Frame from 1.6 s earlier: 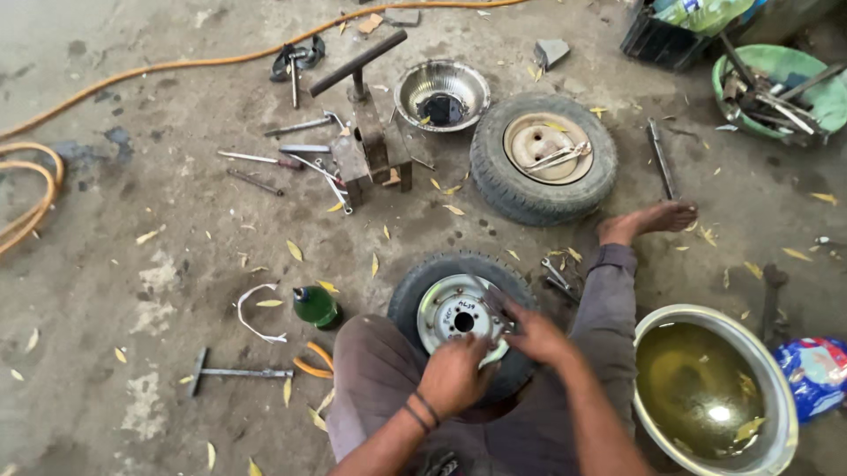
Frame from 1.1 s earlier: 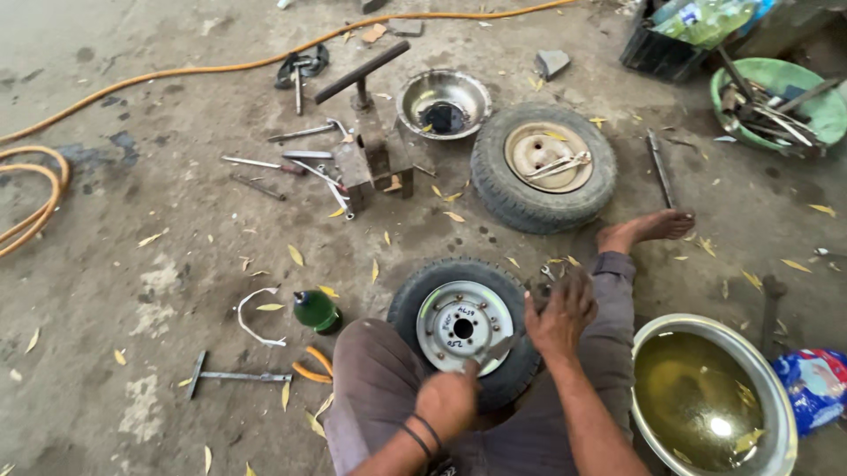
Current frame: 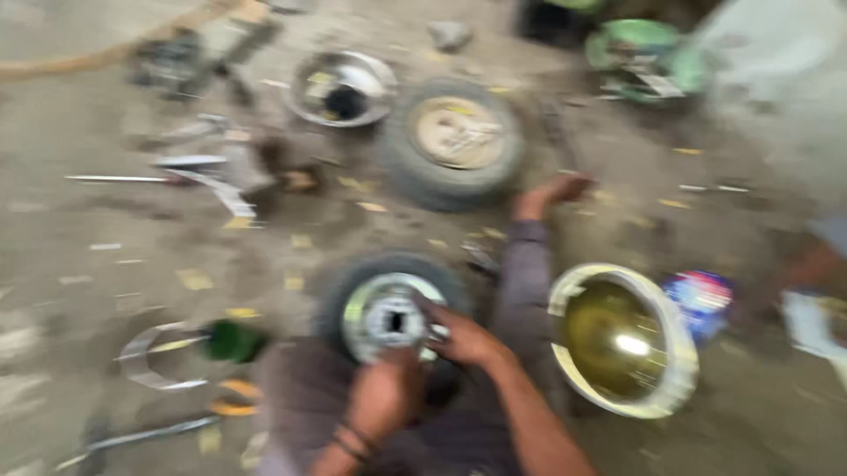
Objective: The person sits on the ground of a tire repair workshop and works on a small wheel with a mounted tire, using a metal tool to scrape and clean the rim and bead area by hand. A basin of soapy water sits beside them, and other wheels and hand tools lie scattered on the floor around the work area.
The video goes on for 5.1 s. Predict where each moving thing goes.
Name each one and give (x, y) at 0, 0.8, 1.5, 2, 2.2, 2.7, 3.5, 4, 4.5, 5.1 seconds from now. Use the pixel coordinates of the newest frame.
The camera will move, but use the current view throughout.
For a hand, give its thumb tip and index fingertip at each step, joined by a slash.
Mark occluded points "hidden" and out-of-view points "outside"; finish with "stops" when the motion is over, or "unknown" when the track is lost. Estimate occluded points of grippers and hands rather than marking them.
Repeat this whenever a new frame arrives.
metal T-handle socket wrench: (426, 325) (432, 302) (434, 319) (436, 331) (452, 310) (428, 325) (449, 314) (436, 302) (444, 324) (420, 323)
left hand: (427, 370)/(416, 366) (430, 396)/(428, 371) (448, 380)/(430, 364) (438, 349)/(427, 345) (457, 370)/(443, 352) (420, 328)/(410, 327) (440, 339)/(435, 318) (459, 328)/(453, 300) (447, 327)/(448, 323) (444, 335)/(451, 323)
right hand: (423, 352)/(416, 306) (429, 334)/(431, 283) (423, 323)/(433, 275) (440, 304)/(441, 285) (443, 298)/(474, 268) (432, 319)/(440, 295) (448, 294)/(463, 287) (326, 331)/(319, 298) (433, 355)/(441, 310) (429, 349)/(437, 343)

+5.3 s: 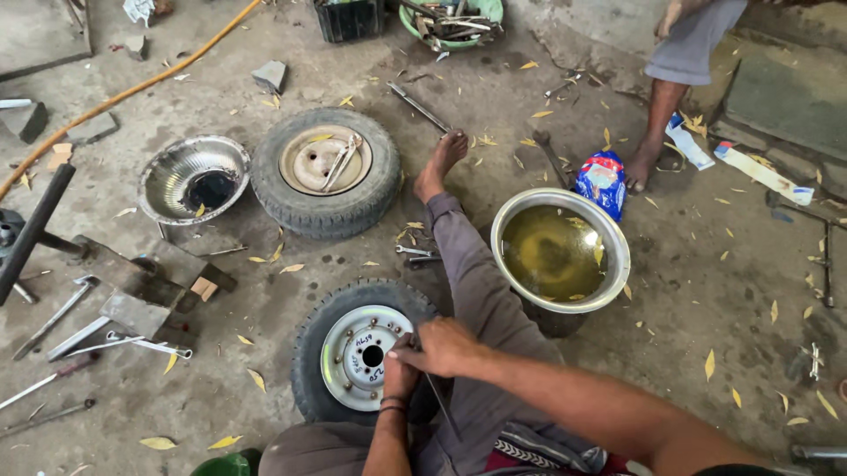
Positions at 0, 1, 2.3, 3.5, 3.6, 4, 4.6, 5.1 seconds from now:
metal T-handle socket wrench: (426, 374) (402, 325) (386, 363) (385, 349) (393, 352) (399, 378) (406, 340) (402, 352)
left hand: (424, 339)/(418, 328) (401, 358)/(403, 346) (418, 368)/(410, 365) (377, 389)/(361, 398) (381, 400)/(366, 407) (440, 388)/(433, 385) (368, 342)/(356, 357) (425, 381)/(410, 378)
right hand: (399, 355)/(434, 349) (431, 342)/(435, 329) (407, 380)/(414, 363) (404, 298)/(404, 292) (410, 305)/(413, 296) (349, 319)/(324, 317) (465, 323)/(451, 316) (393, 336)/(384, 304)

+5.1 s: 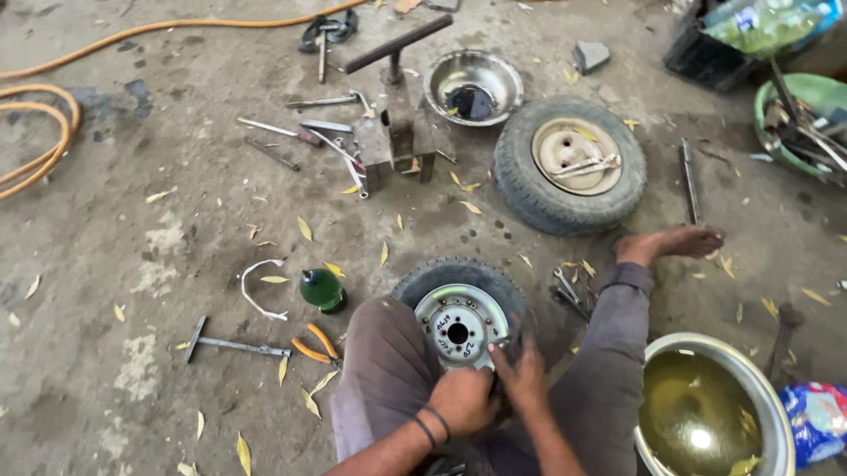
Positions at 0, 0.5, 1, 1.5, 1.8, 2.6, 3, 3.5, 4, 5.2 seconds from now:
metal T-handle socket wrench: (503, 354) (493, 363) (494, 339) (505, 341) (481, 328) (491, 336) (499, 347) (488, 347) (492, 341) (495, 329)
left hand: (500, 394)/(491, 378) (494, 392)/(484, 367) (485, 327)/(470, 315) (504, 381)/(496, 377) (475, 337)/(471, 314) (488, 331)/(469, 322) (506, 385)/(492, 379) (482, 391)/(476, 367) (490, 312)/(472, 303) (466, 395)/(468, 385)
right hand: (506, 336)/(521, 307) (489, 339)/(504, 314) (504, 354)/(507, 335) (503, 347)/(495, 303) (488, 338)/(501, 306) (496, 358)/(508, 325) (495, 348)/(494, 299) (491, 314)/(524, 280) (500, 353)/(515, 340) (515, 306)/(570, 295)

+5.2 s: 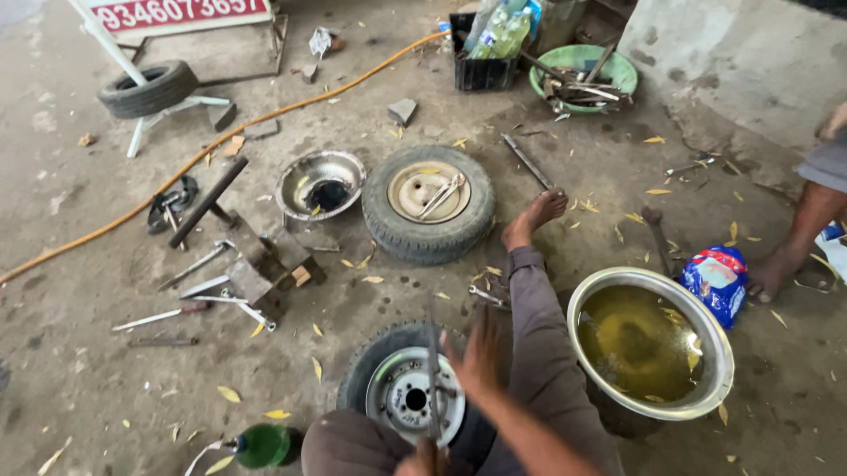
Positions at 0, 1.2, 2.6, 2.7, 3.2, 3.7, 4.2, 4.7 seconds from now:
metal T-handle socket wrench: (434, 377) (435, 360) (438, 413) (442, 415) (436, 382) (426, 360) (452, 371) (443, 363)
left hand: (441, 455)/(441, 444) (428, 404)/(420, 363) (444, 447)/(434, 408) (463, 455)/(448, 420) (415, 411)/(413, 382) (454, 414)/(446, 402) (425, 411)/(431, 375) (443, 388)/(430, 370)
right hand: (437, 347)/(471, 311) (460, 388)/(444, 356) (432, 389)/(460, 335) (431, 394)/(437, 337) (446, 355)/(451, 338) (439, 376)/(426, 347) (462, 317)/(471, 307) (453, 376)/(443, 345)

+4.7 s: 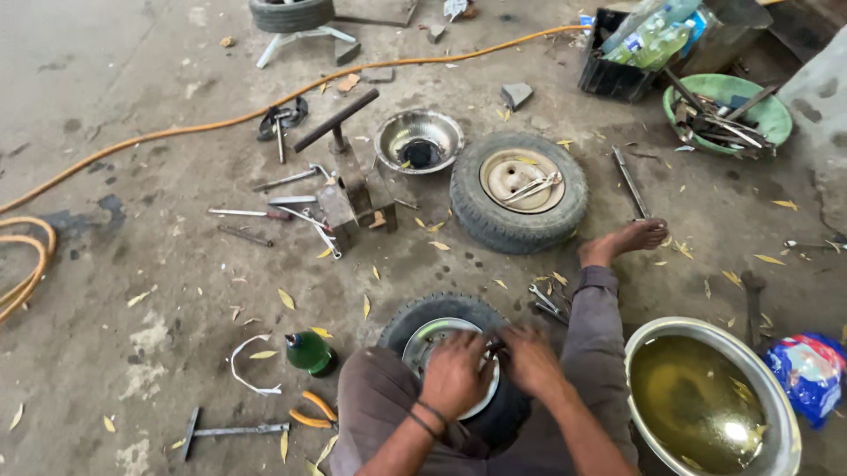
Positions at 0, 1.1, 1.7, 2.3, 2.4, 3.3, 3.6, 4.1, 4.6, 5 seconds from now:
metal T-handle socket wrench: (492, 346) (491, 363) (481, 371) (484, 376) (506, 377) (487, 371) (469, 383) (452, 371) (473, 384) (481, 360)
left hand: (489, 369)/(481, 348) (491, 417)/(477, 392) (456, 410)/(459, 380) (484, 395)/(472, 386) (510, 425)/(496, 405) (511, 421)/(496, 408) (467, 365)/(459, 343) (474, 367)/(474, 361) (426, 349)/(422, 349) (403, 351)/(399, 348)
right hand: (495, 363)/(494, 330) (491, 339)/(508, 309) (486, 339)/(495, 318) (497, 353)/(498, 325) (504, 335)/(522, 312) (481, 364)/(489, 332) (473, 403)/(476, 371) (534, 345)/(584, 337) (509, 404)/(496, 383) (512, 392)/(529, 388)

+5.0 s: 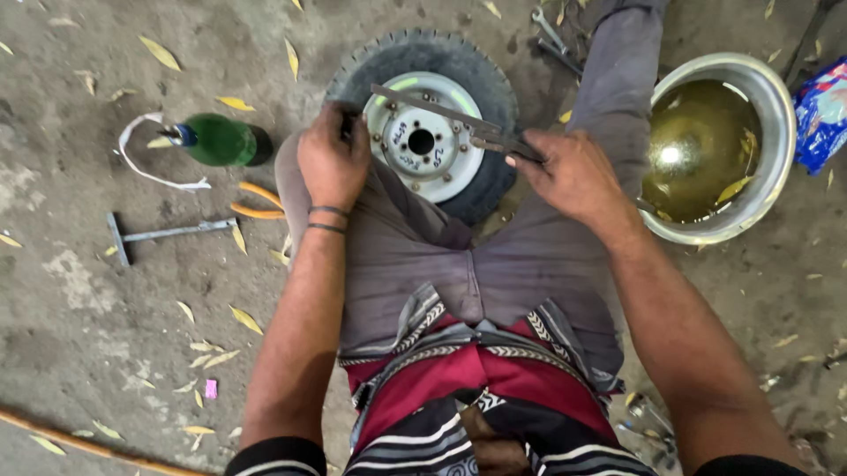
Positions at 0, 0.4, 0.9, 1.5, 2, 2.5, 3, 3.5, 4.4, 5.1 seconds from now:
metal T-handle socket wrench: (466, 123) (432, 140) (440, 168) (477, 117) (477, 126) (415, 125) (513, 154) (482, 153) (490, 122) (485, 155)
left hand: (354, 116)/(348, 112) (338, 115)/(337, 110) (395, 96)/(390, 81) (450, 116)/(425, 125) (448, 180)/(435, 186) (559, 209)/(554, 205) (574, 132)/(583, 93) (512, 241)/(497, 228) (488, 191)/(474, 170) (536, 74)/(526, 67)
right hand: (507, 164)/(529, 157) (472, 187)/(485, 180) (463, 183)/(467, 162) (501, 82)/(527, 58) (521, 39)/outside (407, 132)/(411, 89) (429, 225)/(428, 199) (404, 50)/(442, 35) (491, 77)/(523, 59) (452, 263)/(447, 245)

